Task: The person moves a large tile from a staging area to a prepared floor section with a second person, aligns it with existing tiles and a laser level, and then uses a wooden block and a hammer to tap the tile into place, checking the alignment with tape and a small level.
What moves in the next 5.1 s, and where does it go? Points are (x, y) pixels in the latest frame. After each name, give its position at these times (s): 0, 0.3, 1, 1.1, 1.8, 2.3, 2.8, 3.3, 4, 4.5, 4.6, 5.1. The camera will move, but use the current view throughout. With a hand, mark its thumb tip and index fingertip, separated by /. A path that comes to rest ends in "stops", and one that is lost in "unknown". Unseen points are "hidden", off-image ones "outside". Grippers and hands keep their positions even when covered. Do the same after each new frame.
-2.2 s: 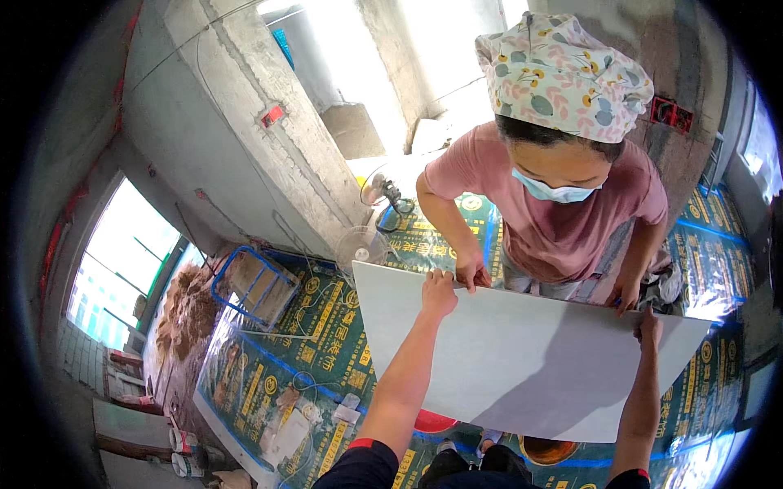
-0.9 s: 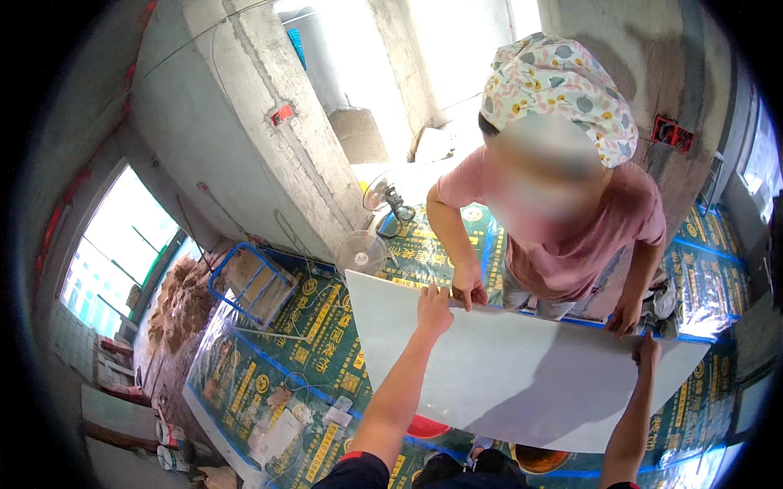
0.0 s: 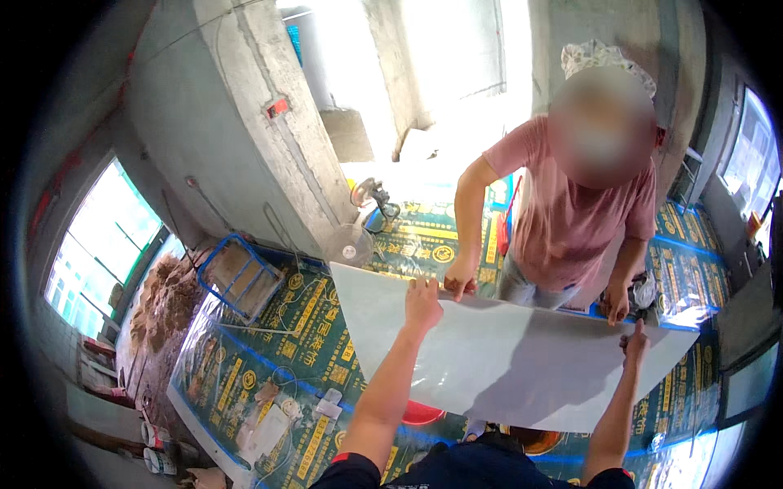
large white glossy tile: (504, 357) (501, 353) (412, 340) (400, 339) (379, 340) (390, 342) (421, 357) (455, 364) (494, 391) (498, 386) (495, 387) (453, 376)
left hand: (430, 298)/(433, 286) (431, 296)/(434, 282) (456, 302)/(453, 290) (458, 311)/(457, 299) (317, 378)/(321, 373) (306, 291)/(311, 290) (400, 273)/(408, 274) (478, 260)/(482, 263) (538, 358)/(541, 360) (549, 402)/(548, 398) (553, 409)/(550, 404) (556, 412)/(560, 409)
right hand: (638, 318)/(626, 335) (543, 333)/(539, 343) (384, 291)/(397, 278) (386, 289)/(397, 276) (365, 313)/(376, 311) (373, 353)/(393, 368) (362, 357)/(381, 377) (354, 358)/(370, 378) (343, 361)/(346, 374) (340, 352)/(343, 365) (342, 352)/(344, 364) (348, 344)/(347, 358)

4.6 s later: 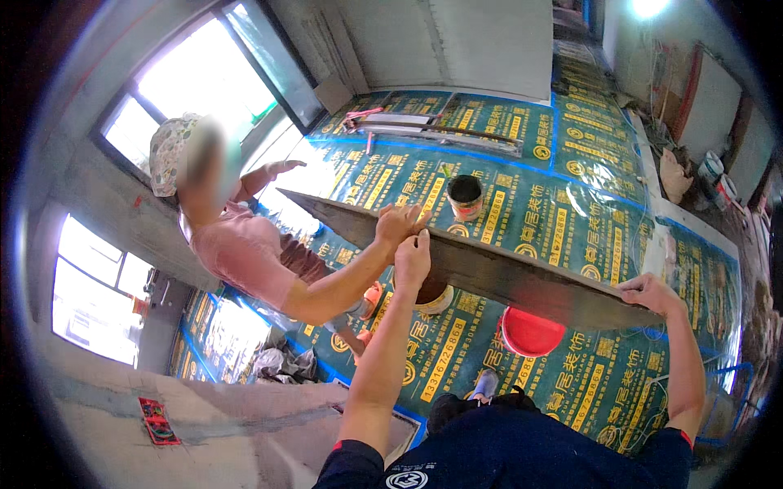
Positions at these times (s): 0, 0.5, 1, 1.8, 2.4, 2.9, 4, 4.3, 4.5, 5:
large white glossy tile: (477, 265) (518, 280) (503, 291) (483, 321) (431, 320) (434, 334) (454, 376) (457, 376) (463, 380) (475, 386)
left hand: (425, 231)/(423, 246) (423, 227)/(415, 238) (358, 224)/(357, 239) (340, 280)/(337, 292) (339, 321)/(335, 334) (334, 350)/(333, 359) (333, 389)/(335, 392) (333, 385)/(336, 389) (342, 381)/(344, 385) (363, 379)/(361, 383)
right hand: (626, 299)/(620, 290) (622, 307)/(619, 297) (613, 330)/(616, 324) (589, 387)/(577, 396) (570, 422)/(564, 422) (544, 442)/(536, 446) (493, 466)/(489, 468) (489, 463)/(483, 465) (486, 464)/(479, 466) (489, 456)/(475, 465)

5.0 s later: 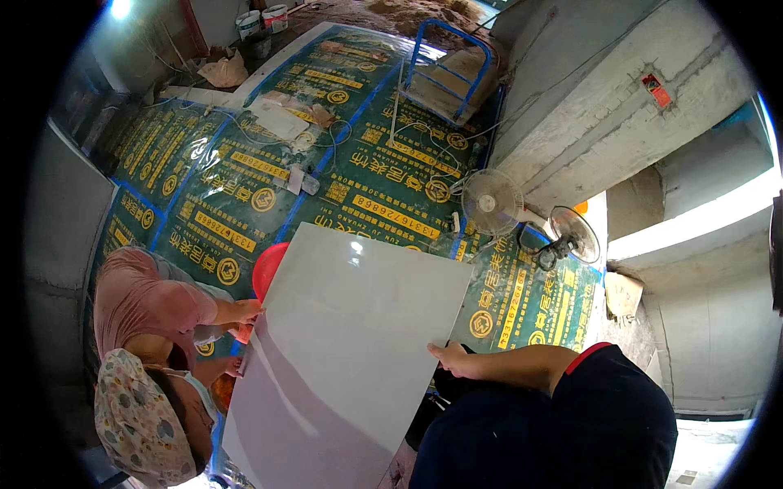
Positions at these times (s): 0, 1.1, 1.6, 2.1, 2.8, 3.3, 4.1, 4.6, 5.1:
large white glossy tile: (343, 361) (302, 342) (280, 325) (305, 299) (371, 271) (450, 252) (544, 224) (565, 268) (597, 258)
left hand: (351, 470)/(355, 471) (363, 459)/(365, 457) (368, 379)/(368, 377) (386, 321)/(387, 314) (456, 303)/(453, 299) (494, 341)/(496, 342) (536, 372)/(533, 369) (551, 366)/(553, 367) (585, 360)/(586, 362)
right hand: (428, 345)/(440, 358) (389, 265)/(389, 271) (359, 151)/(364, 158) (346, 96)/(349, 85) (462, 90)/(456, 83) (565, 163)/(551, 161) (639, 243)/(633, 242) (653, 254)/(644, 251) (671, 257)/(663, 257)

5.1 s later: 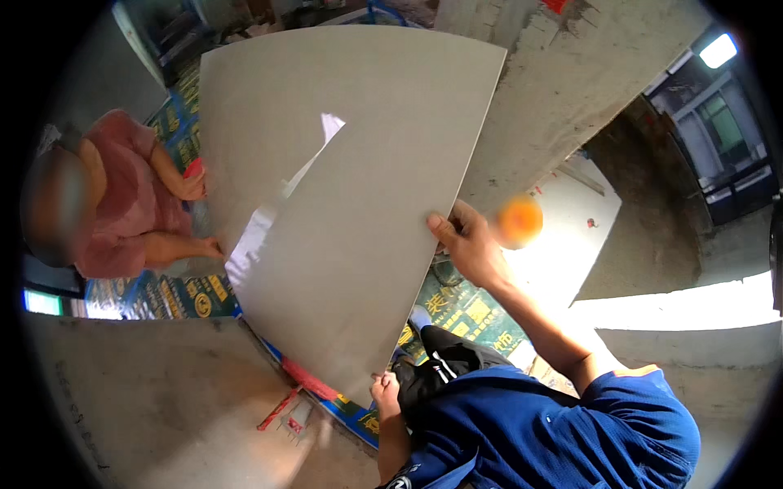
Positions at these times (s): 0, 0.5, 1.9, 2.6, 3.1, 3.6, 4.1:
large white glossy tile: (336, 183) (390, 221) (485, 257) (538, 302) (568, 295) (572, 299) (602, 282)
left hand: (378, 368)/(375, 371) (414, 402)/(415, 404) (542, 351)/(542, 352) (562, 295)/(559, 295) (576, 284)/(575, 283) (570, 260)/(566, 262) (584, 260)/(584, 259)
right hand: (436, 216)/(439, 222) (531, 270)/(522, 263) (625, 231)/(612, 231) (654, 229)/(642, 225) (655, 201)/(640, 195) (650, 188)/(632, 178) (668, 193)/(655, 180)

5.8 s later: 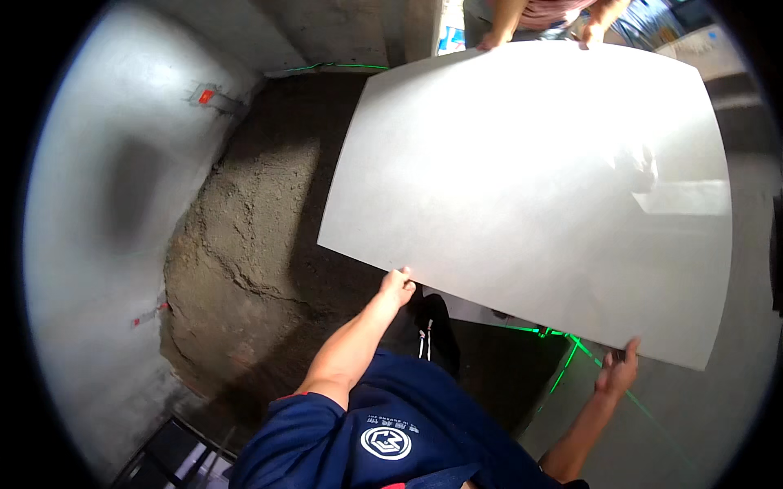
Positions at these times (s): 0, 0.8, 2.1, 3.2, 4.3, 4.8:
large white glossy tile: (532, 189) (456, 232) (374, 253) (330, 201) (326, 188) (330, 191)
left hand: (408, 267)/(407, 267) (372, 286)/(367, 282) (299, 263)/(302, 262) (270, 160)/(267, 161) (296, 142)/(293, 141) (296, 145)/(297, 143)
right hand: (641, 335)/(628, 334) (561, 388)/(549, 382) (366, 463)/(366, 450) (227, 304)/(237, 310) (262, 279)/(255, 268) (272, 277)/(275, 274)

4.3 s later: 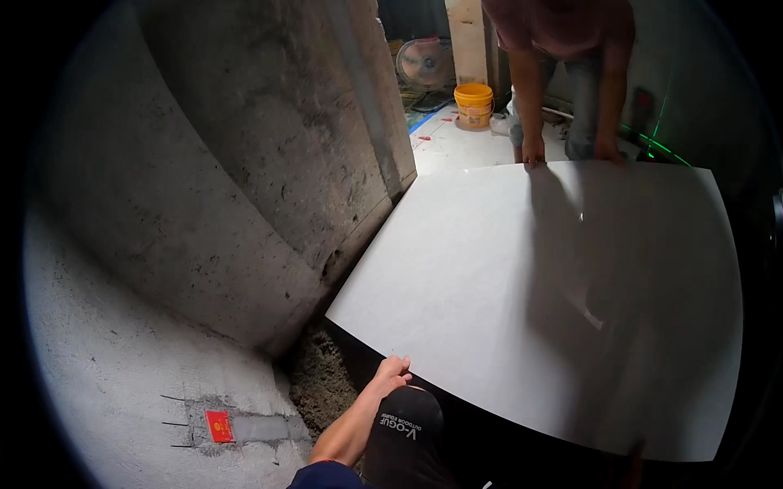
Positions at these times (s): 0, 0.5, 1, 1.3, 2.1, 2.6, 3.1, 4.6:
large white glossy tile: (544, 293) (540, 304) (538, 309) (527, 308) (531, 311) (524, 320) (525, 323) (513, 322)
left hand: (408, 359)/(404, 361) (412, 364)/(410, 362) (412, 375)/(414, 368) (398, 378)/(402, 375) (416, 370)/(413, 374) (409, 374)/(408, 384) stops
right hand: (647, 442)/(621, 461) (632, 440)/(624, 438) (628, 442)/(617, 435) (601, 452)/(612, 439) (620, 448)/(598, 451) (603, 451)/(576, 458) (592, 456)/(573, 457) (580, 462)/(557, 463)

